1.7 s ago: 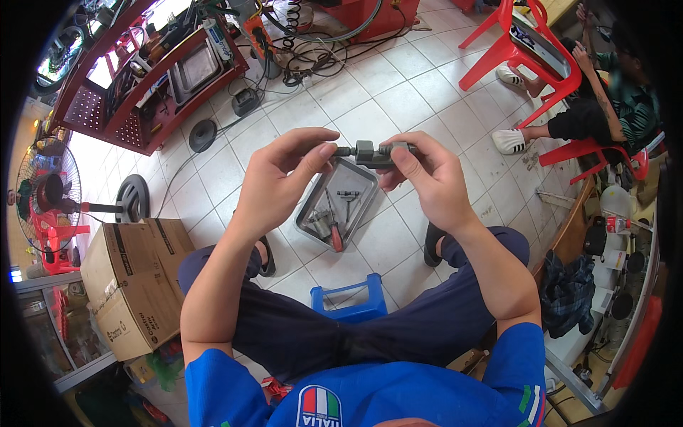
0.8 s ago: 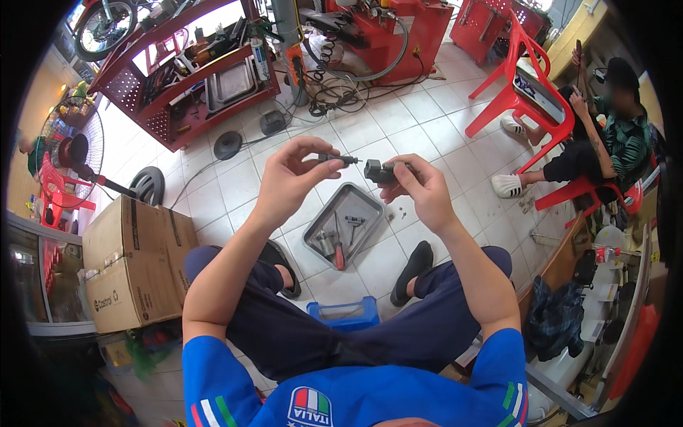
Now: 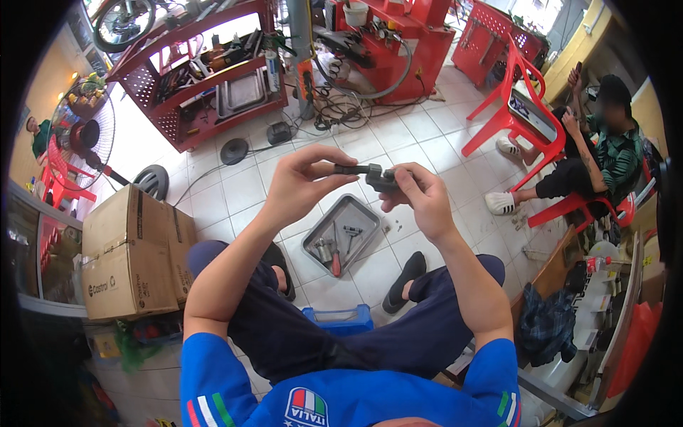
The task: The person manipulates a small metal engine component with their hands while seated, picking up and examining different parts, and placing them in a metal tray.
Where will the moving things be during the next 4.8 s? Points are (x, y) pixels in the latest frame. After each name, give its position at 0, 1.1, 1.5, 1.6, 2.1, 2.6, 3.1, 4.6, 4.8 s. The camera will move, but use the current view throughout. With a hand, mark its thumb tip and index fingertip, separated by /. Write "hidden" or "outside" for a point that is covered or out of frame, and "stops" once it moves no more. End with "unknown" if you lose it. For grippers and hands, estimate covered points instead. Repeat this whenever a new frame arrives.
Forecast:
dark metal chain breaker body without handle: (384, 179) (361, 157) (372, 144) (368, 138) (368, 142) (373, 143) (372, 146) (372, 153) (372, 153)
dark threaded bolt with pin tip: (351, 170) (343, 141) (356, 126) (352, 118) (350, 122) (356, 126) (357, 125) (352, 142) (352, 140)
left hand: (347, 179)/(348, 160) (335, 138)/(332, 117) (342, 120)/(340, 103) (339, 117)/(338, 99) (337, 117)/(337, 99) (340, 118)/(343, 105) (349, 126)/(351, 109) (348, 139)/(349, 135) (344, 135)/(346, 132)
right hand: (399, 169)/(387, 173) (379, 145)/(365, 155) (387, 132)/(372, 141) (384, 128)/(368, 138) (384, 127)/(369, 137) (389, 131)/(374, 139) (386, 138)/(372, 147) (385, 141)/(376, 149) (384, 143)/(377, 149)

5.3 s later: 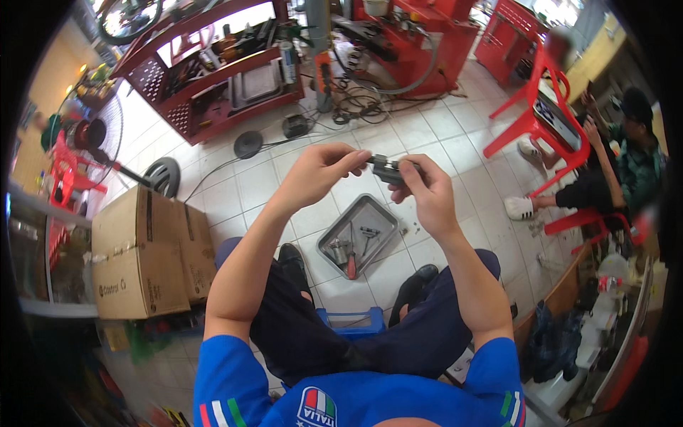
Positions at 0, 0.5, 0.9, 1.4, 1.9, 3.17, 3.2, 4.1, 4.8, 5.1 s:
dark metal chain breaker body without handle: (390, 171) (388, 169) (387, 169) (389, 171) (388, 175) (373, 175) (374, 174) stops
dark threaded bolt with pin tip: (369, 159) (363, 158) (361, 160) (368, 162) (365, 165) hidden hidden hidden (404, 174) (404, 176)
left hand: (358, 164)/(360, 144) (363, 162)/(362, 149) (364, 161)/(365, 159) (365, 159)/(366, 163) (357, 148)/(358, 160) (369, 185)/(370, 170) (369, 185)/(370, 170) (371, 185)/(371, 172) stops
right hand: (402, 162)/(394, 165) (402, 163)/(395, 164) (401, 163)/(394, 166) (405, 164)/(397, 166) (400, 169)/(394, 169) (402, 164)/(396, 191) (403, 164)/(395, 189) (398, 179)/(396, 184) (399, 186)/(404, 162) (399, 187)/(403, 167)

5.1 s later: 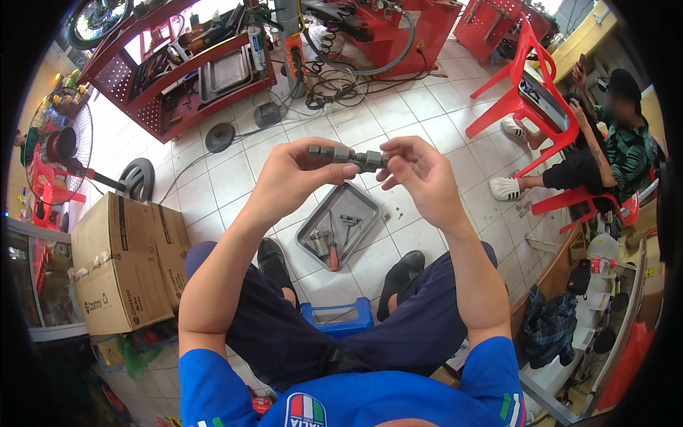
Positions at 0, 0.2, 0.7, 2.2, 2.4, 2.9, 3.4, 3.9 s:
right hand: (379, 175)/(383, 151) (387, 158)/(384, 149) (387, 164)/(385, 147) (390, 160)/(391, 147) (394, 161)/(395, 147) (387, 168)/(387, 150) (390, 162)/(389, 150) (390, 159)/(385, 155)

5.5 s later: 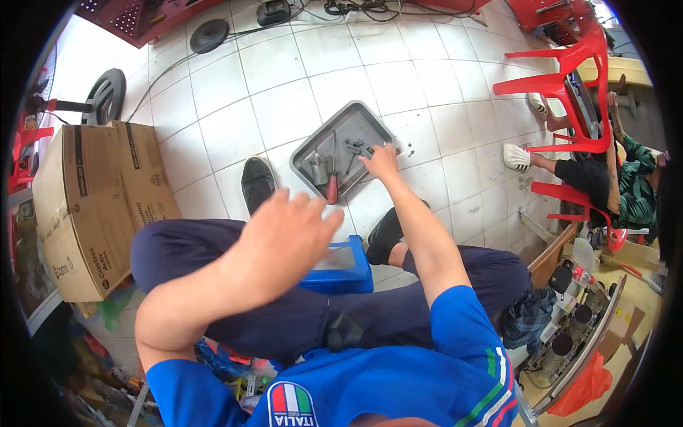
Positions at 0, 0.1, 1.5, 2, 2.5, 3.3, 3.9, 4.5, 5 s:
dark metal chain breaker body without handle: (366, 152) (366, 150) (357, 128) stops
T-shaped chain breaker with rod handle: (354, 147) (354, 147) (346, 138) (367, 116) (510, 125) (535, 152) (512, 132) (509, 137) (514, 133)
left hand: (321, 241)/(330, 203) (324, 252)/(333, 217) (338, 245)/(346, 217) (349, 214)/(357, 176) (480, 122)/(449, 101) (484, 89)/(477, 104) (468, 70)/(463, 82) (465, 77)/(460, 84) (460, 76)/(461, 85)
right hand: (363, 158)/(375, 151) (359, 157)/(371, 148) (342, 140)/(371, 133) (355, 120)/(382, 95) (446, 106)/(510, 62) (526, 105)/(490, 141) (506, 106)/(472, 124) (505, 107)/(476, 122) (518, 98)/(474, 128)

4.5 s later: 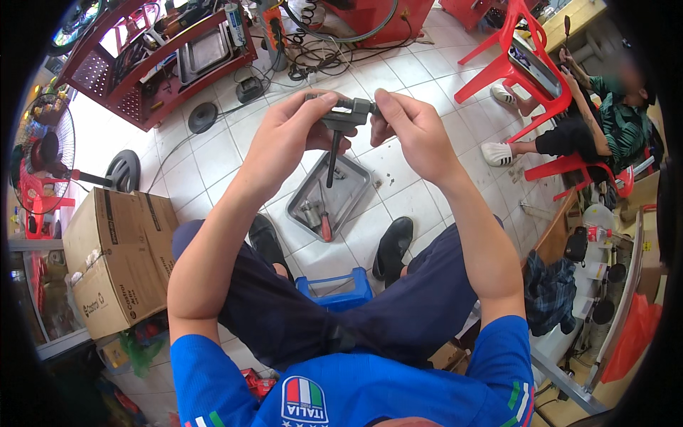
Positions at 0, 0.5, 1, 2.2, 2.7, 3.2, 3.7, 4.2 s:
T-shaped chain breaker with rod handle: (343, 116) (341, 116) (336, 113) (335, 114) (334, 114) (341, 122) (352, 114) (356, 112)
left hand: (327, 97)/(343, 102) (326, 98)/(344, 103) (322, 97)/(339, 100) (319, 97)/(337, 99) (317, 98)/(335, 100) (324, 99)/(342, 104) (317, 94)/(320, 91) (322, 98)/(325, 86)
right hand: (375, 100)/(372, 123) (378, 89)/(370, 128) (372, 93)/(366, 113) (380, 90)/(369, 111) (371, 100)/(365, 106) (353, 115)/(350, 117) (362, 107)/(360, 110) (367, 106)/(365, 109)

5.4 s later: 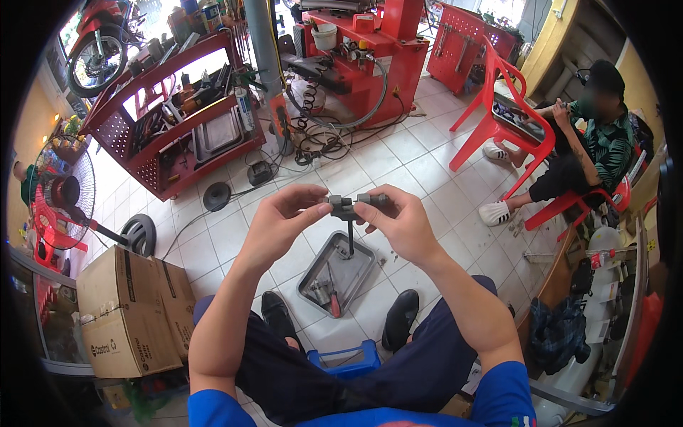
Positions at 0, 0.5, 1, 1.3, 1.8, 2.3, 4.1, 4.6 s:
left hand: (325, 202)/(327, 198) (317, 193)/(313, 176) (316, 201)/(313, 174) (313, 196)/(311, 175) (313, 194)/(312, 174) (304, 196)/(300, 175) (312, 206)/(304, 173) (317, 209)/(308, 174)

